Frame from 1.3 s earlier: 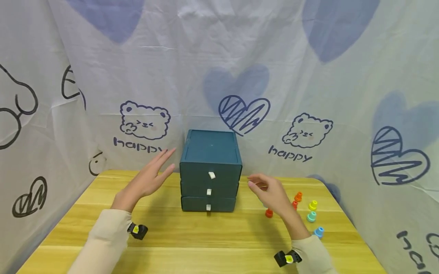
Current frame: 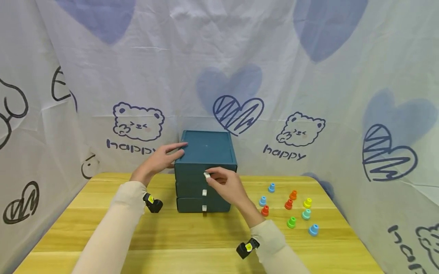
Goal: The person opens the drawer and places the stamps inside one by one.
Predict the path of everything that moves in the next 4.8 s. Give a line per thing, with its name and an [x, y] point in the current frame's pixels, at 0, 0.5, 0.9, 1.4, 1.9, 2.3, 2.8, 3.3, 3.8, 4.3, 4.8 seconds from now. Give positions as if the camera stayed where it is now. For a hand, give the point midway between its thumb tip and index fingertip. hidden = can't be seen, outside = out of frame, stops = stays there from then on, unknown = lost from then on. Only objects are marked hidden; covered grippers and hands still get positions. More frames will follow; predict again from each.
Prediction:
teal top drawer with white pull tab: [205, 172] [205, 173] [205, 174] [204, 178] [205, 182] [205, 187] [205, 190] stops
right hand: [205, 174] [204, 175] [204, 178] [204, 185] [203, 192] [203, 200] [204, 209] [202, 213] [205, 214] [232, 209] [257, 196]

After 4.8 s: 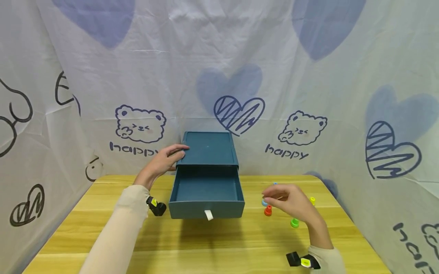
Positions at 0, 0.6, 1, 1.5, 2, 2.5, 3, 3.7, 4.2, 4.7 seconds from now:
red stamp: [268, 211] [268, 211] [268, 211] [267, 211] [266, 213] [266, 212] [266, 212] [266, 213] [265, 212] [263, 203]
right hand: [259, 196] [264, 199] [264, 201] [265, 205] [264, 207] [263, 207] [263, 206] [263, 208] [262, 205] [260, 197]

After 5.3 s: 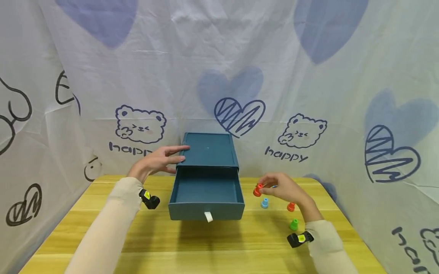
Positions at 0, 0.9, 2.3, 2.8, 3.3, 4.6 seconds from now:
red stamp: [258, 190] [247, 177] [223, 180] [213, 181] [202, 180] [192, 188]
right hand: [255, 187] [245, 174] [221, 177] [210, 177] [200, 177] [191, 183]

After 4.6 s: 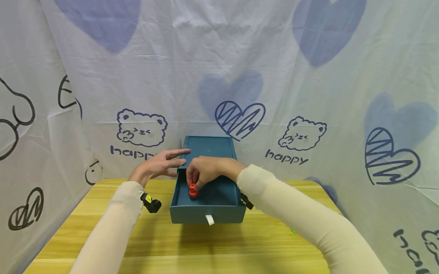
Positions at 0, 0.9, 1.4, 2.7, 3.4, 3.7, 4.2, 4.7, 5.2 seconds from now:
right hand: [192, 186] [205, 173] [225, 170] [276, 194] [286, 210] [286, 216] [289, 218] [287, 219] [283, 221]

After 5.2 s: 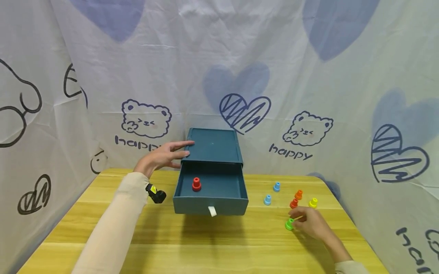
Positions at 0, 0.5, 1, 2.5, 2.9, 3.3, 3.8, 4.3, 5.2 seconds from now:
green stamp: [289, 224] [288, 224] [287, 224] [283, 195] [278, 188] [272, 184] [262, 182] [252, 181] [226, 179]
right hand: [285, 216] [284, 218] [282, 218] [278, 190] [272, 185] [268, 182] [260, 180] [250, 179] [225, 177]

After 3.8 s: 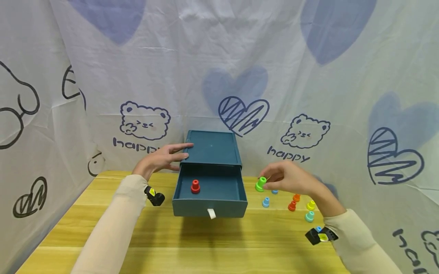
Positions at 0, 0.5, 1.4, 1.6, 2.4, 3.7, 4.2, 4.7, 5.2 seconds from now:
green stamp: [261, 184] [251, 183] [225, 180] [223, 182] [215, 186] [208, 189] stops
right hand: [258, 182] [249, 181] [224, 179] [222, 180] [214, 182] [214, 177] [233, 172] [251, 172] [259, 180]

